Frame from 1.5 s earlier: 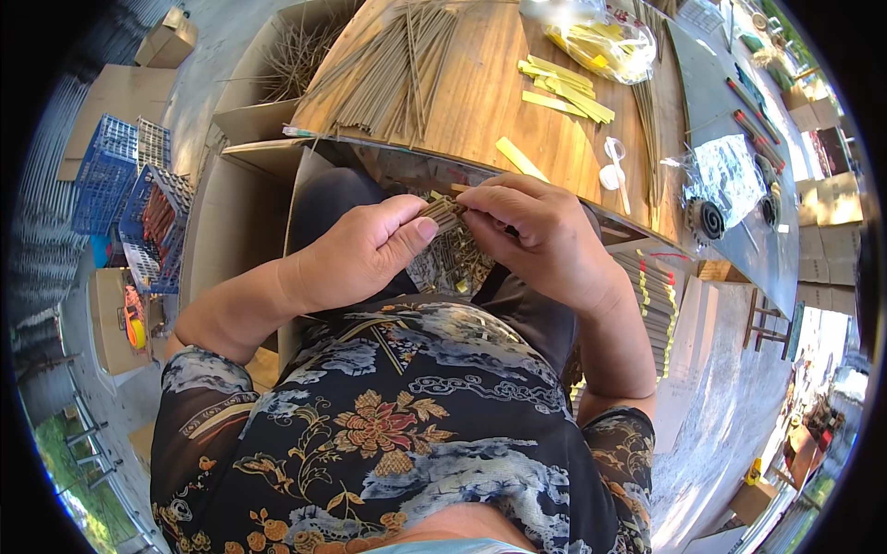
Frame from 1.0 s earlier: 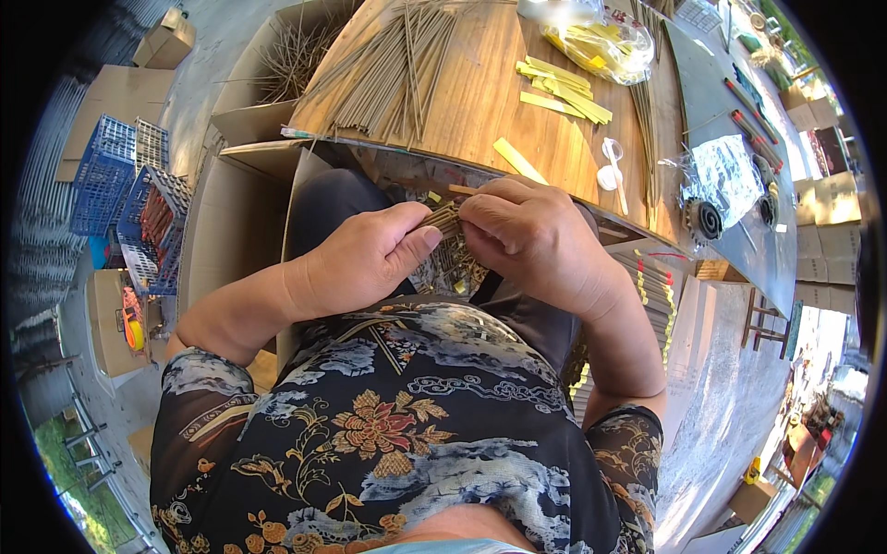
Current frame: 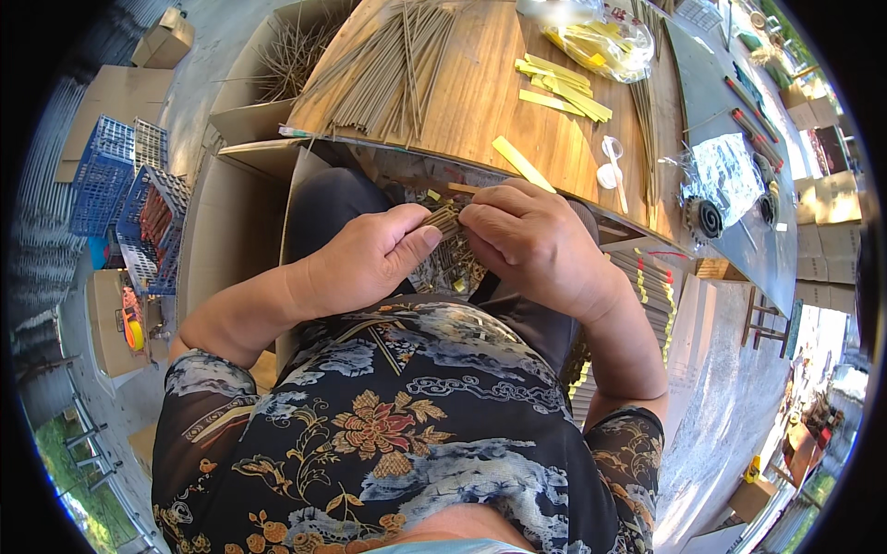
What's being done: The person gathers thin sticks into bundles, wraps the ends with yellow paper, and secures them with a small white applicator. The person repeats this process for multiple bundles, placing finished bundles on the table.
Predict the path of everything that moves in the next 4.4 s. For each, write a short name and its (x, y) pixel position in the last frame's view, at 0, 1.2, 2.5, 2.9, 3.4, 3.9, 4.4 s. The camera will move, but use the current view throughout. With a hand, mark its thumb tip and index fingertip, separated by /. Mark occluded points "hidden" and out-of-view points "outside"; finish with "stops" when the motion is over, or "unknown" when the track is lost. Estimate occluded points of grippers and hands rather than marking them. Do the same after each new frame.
bundle of thin brown sticks: (441, 222) (330, 185) (325, 104) (228, 100) (342, 205) (387, 224) (390, 226)
yellow paper strip: (523, 163) (523, 163) (511, 152) (522, 160) (534, 128) (527, 131) (519, 136)
left hand: (439, 234)/(431, 241) (378, 60)/(382, 102) (247, 53)/(246, 54) (165, 1)/outside (366, 176)/(373, 196) (387, 223)/(394, 244) (387, 232)/(386, 255)
right hand: (480, 242)/(480, 228) (522, 150)/(528, 123) (515, 177)/(521, 162) (529, 170)/(532, 170) (552, 123)/(554, 124) (533, 136)/(545, 131) (540, 135)/(553, 130)

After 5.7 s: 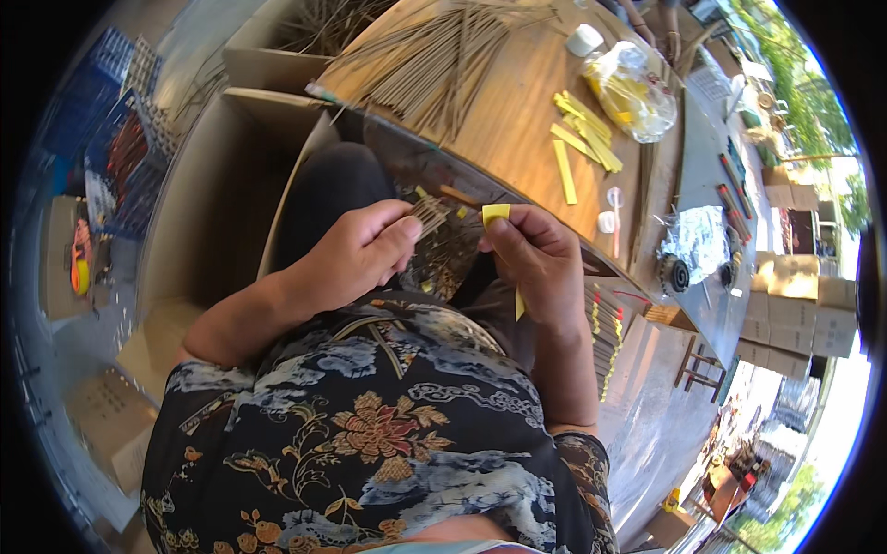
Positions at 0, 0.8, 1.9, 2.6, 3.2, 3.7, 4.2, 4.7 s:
bundle of thin brown sticks: (424, 217) (415, 223) (437, 225) (446, 232) (473, 263) (470, 286) (466, 289) (457, 271)
yellow paper strip: (499, 222) (429, 229) (438, 228) (439, 213) (456, 251) (465, 254) (460, 263) (464, 265)
left hand: (417, 222)/(417, 245) (419, 233)/(433, 222) (427, 223)/(436, 255) (433, 247)/(442, 210) (456, 275)/(479, 222) (472, 280)/(461, 217) (472, 280)/(461, 221) (455, 253)/(447, 209)
right hand: (496, 227)/(486, 225) (435, 233)/(442, 245) (439, 246)/(455, 247) (447, 252)/(450, 261) (465, 284)/(455, 270) (480, 299)/(479, 294) (479, 298)/(463, 268) (458, 283)/(488, 247)

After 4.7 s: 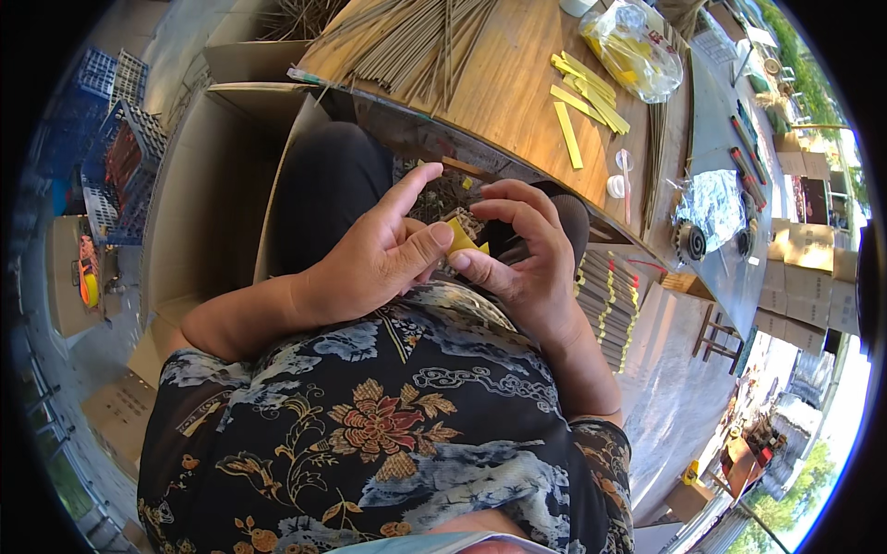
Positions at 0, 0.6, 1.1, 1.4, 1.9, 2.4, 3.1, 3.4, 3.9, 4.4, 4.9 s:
bundle of thin brown sticks: (452, 247) (459, 224) (462, 215) (468, 222) (476, 271) (470, 280) (437, 297) (436, 298) (436, 226) (470, 239) (459, 285)
yellow paper strip: (459, 240) (458, 226) (447, 190) (449, 206) (468, 238) (476, 267) (477, 301) (481, 303) (467, 237) (465, 237) (472, 272)
left hand: (446, 228)/(439, 180) (449, 225)/(457, 241) (452, 232)/(455, 210) (450, 240)/(462, 198) (479, 276)/(462, 178) (465, 280)/(466, 203) (475, 250)/(500, 247) (481, 248)/(492, 272) (453, 226)/(453, 176) (455, 249)/(464, 217) (468, 255)/(476, 248)
right hand: (454, 260)/(485, 218) (457, 254)/(474, 252) (464, 238)/(467, 244) (464, 244)/(454, 239) (483, 292)/(479, 269) (487, 289)/(477, 266) (499, 301)/(479, 282) (503, 302)/(486, 284) (516, 309)/(556, 221) (462, 272)/(486, 255) (483, 295)/(493, 285)

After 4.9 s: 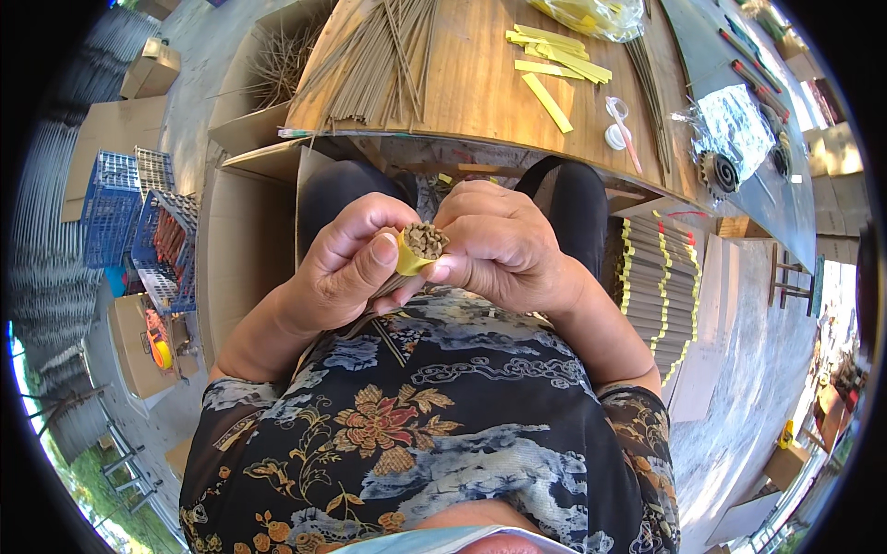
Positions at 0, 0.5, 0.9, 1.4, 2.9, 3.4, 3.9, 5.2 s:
bundle of thin brown sticks: (402, 274) (404, 285) (421, 272) (448, 242) (509, 141) (491, 141) (483, 154) (478, 155)
yellow paper strip: (412, 259) (422, 270) (424, 263) (433, 235) (530, 100) (506, 82) (495, 85) (488, 87)
small white applicator: (626, 138) (626, 138) (626, 138) (626, 138) (640, 142) (633, 156) (638, 156) (629, 148)
left hand: (383, 244)/(418, 237) (399, 238)/(443, 252) (411, 264)/(440, 255) (428, 256)/(476, 222) (520, 90)/(540, 90) (484, 74)/(509, 61) (464, 71)/(502, 82) (454, 73)/(496, 81)
right hand: (429, 278)/(447, 267) (439, 296)/(447, 224) (429, 297)/(441, 232) (449, 295)/(460, 193) (659, 153)/(658, 154) (652, 175)/(653, 175) (653, 183)/(653, 183) (640, 182)/(640, 178)

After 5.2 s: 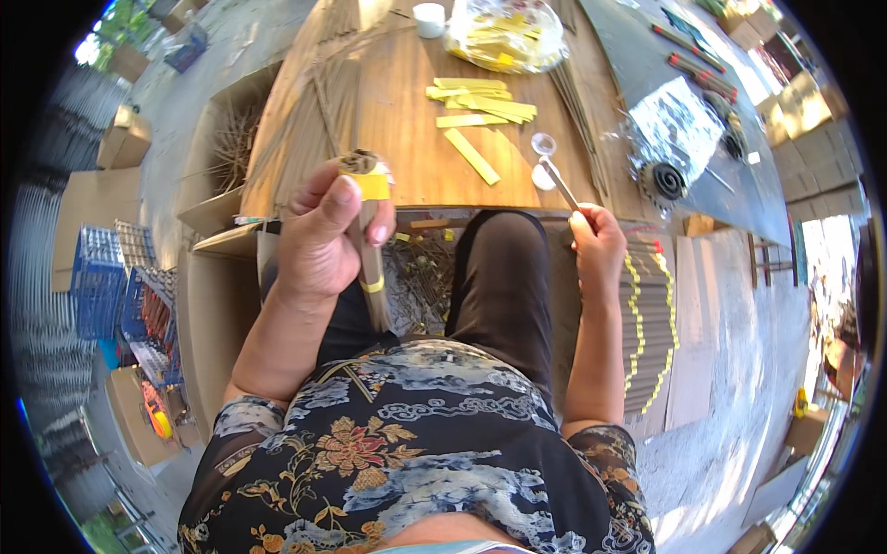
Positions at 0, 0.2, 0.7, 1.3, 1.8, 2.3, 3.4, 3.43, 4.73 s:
bundle of thin brown sticks: (369, 252) (364, 254) (334, 279) (330, 285) (327, 280) stops
yellow paper strip: (369, 186) (362, 180) (320, 208) (317, 217) (306, 207) (308, 208) (305, 200) stops
small white applicator: (560, 184) (508, 179) (371, 224) (370, 220) (380, 226) (377, 219) (390, 216) (392, 215) (391, 208)
left hand: (332, 184)/(381, 174) (332, 181)/(372, 166) (297, 200)/(325, 185) (297, 210)/(332, 194) (266, 197)/(334, 187) (277, 204)/(329, 190) (273, 196)/(326, 185) (273, 195)/(326, 184) (281, 196)/(331, 188)
right hand: (576, 217)/(576, 212) (540, 217)/(538, 207) (427, 246)/(418, 236) (422, 247)/(415, 235) (426, 250)/(420, 238) (425, 251)/(420, 235) (440, 244)/(434, 227) (441, 245)/(435, 228) (449, 245)/(450, 221)

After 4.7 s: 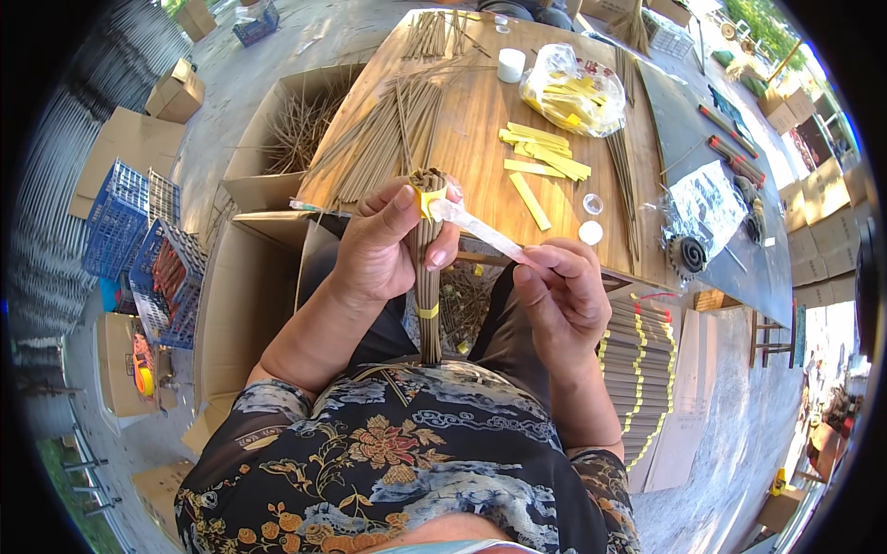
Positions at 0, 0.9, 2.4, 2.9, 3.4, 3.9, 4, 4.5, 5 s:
bundle of thin brown sticks: (427, 273) (459, 257) (431, 235) (433, 217) (503, 229) (510, 238) (511, 237) (535, 161) (511, 131)
yellow paper strip: (430, 202) (450, 191) (427, 219) (422, 195) (558, 163) (566, 172) (573, 169) (613, 78) (555, 70)
small white applicator: (480, 230) (590, 221) (593, 233) (593, 233) (593, 233) (593, 233) (593, 233) hidden hidden
left hand: (402, 191)/(450, 198) (420, 180)/(462, 190) (452, 220)/(435, 215) (467, 207)/(442, 177) (431, 208)/(433, 237) (452, 216)/(452, 247) (452, 222)/(452, 248) (432, 237)/(435, 237) (433, 238)/(435, 240)
right hand: (527, 273)/(536, 252) (589, 242)/(597, 240) (412, 268)/(427, 222) (431, 248)/(445, 212) (479, 228)/(486, 211) (487, 231)/(494, 216) (490, 230)/(497, 214) (500, 157)/(509, 143) (488, 116)/(499, 120)

